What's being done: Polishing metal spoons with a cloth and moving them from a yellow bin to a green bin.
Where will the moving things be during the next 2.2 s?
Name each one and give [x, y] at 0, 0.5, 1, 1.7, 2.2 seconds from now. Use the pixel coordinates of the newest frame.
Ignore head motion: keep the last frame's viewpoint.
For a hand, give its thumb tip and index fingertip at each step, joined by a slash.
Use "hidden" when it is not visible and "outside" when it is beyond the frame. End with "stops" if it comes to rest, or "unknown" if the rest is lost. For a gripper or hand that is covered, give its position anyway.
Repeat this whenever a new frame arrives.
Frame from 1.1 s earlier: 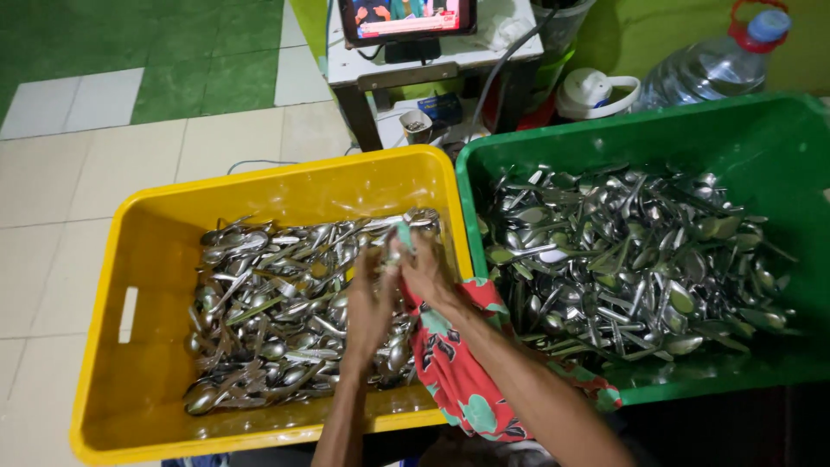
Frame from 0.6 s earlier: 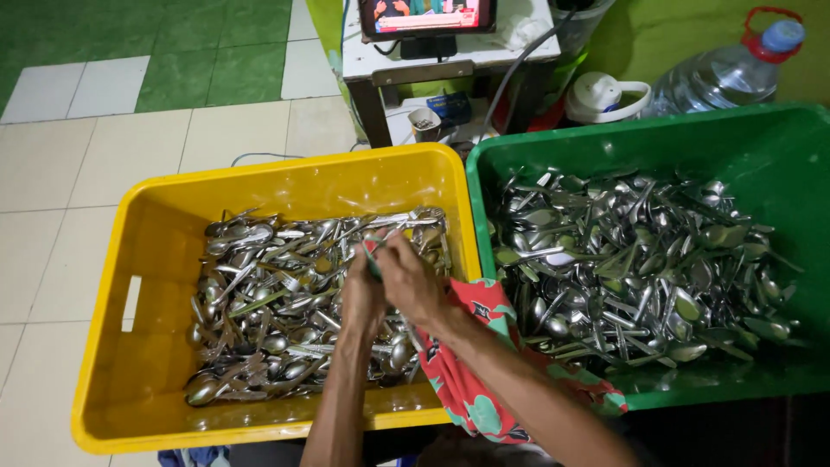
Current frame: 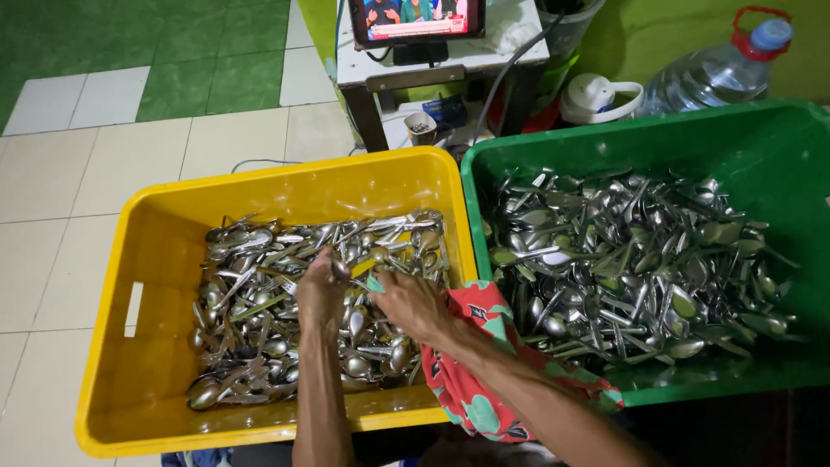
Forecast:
metal spoon: [342, 270] [359, 270] [347, 252] [386, 268] [392, 257]
left hand: [324, 260]/[329, 250] [350, 261]/[338, 252] [349, 257]/[362, 250] [379, 285]/[395, 283] [378, 261]/[381, 247]
right hand: [376, 293]/[385, 279] [373, 294]/[379, 284] [382, 297]/[385, 294] [402, 255]/[393, 245] [394, 255]/[406, 270]

